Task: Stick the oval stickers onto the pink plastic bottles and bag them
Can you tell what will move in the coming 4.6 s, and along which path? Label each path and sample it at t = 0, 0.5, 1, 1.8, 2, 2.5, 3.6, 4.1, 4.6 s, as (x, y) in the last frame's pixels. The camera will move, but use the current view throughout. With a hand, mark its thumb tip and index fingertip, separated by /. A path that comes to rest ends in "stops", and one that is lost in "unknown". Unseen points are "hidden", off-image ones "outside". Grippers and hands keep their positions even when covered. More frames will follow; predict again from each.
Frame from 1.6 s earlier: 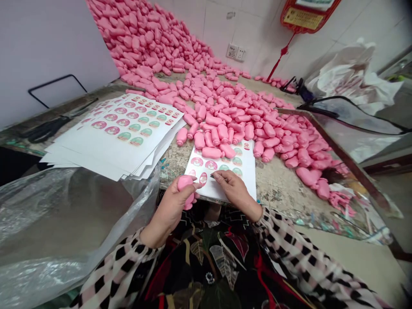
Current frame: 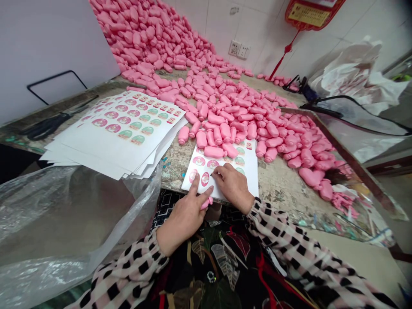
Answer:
pink plastic bottle: (205, 203) (207, 204) (207, 205) (189, 207) (187, 196) (200, 193) (201, 197) (168, 205) hidden
pink oval sticker: (205, 179) (205, 179) (205, 179) (212, 175) (213, 176) (202, 196) (201, 199) (169, 206) hidden
left hand: (203, 208)/(214, 188) (202, 205)/(214, 186) (203, 206)/(215, 186) (201, 206)/(200, 187) (182, 177)/(199, 183) (195, 174)/(212, 178) (200, 176)/(212, 182) (185, 211)/(175, 180) (134, 209)/(138, 185)
right hand: (215, 174)/(215, 174) (214, 178)/(213, 180) (209, 176)/(212, 179) (218, 173)/(222, 178) (219, 175)/(223, 179) (209, 194)/(214, 195) (209, 196)/(215, 192) (212, 175)/(214, 178) (225, 168)/(218, 156)

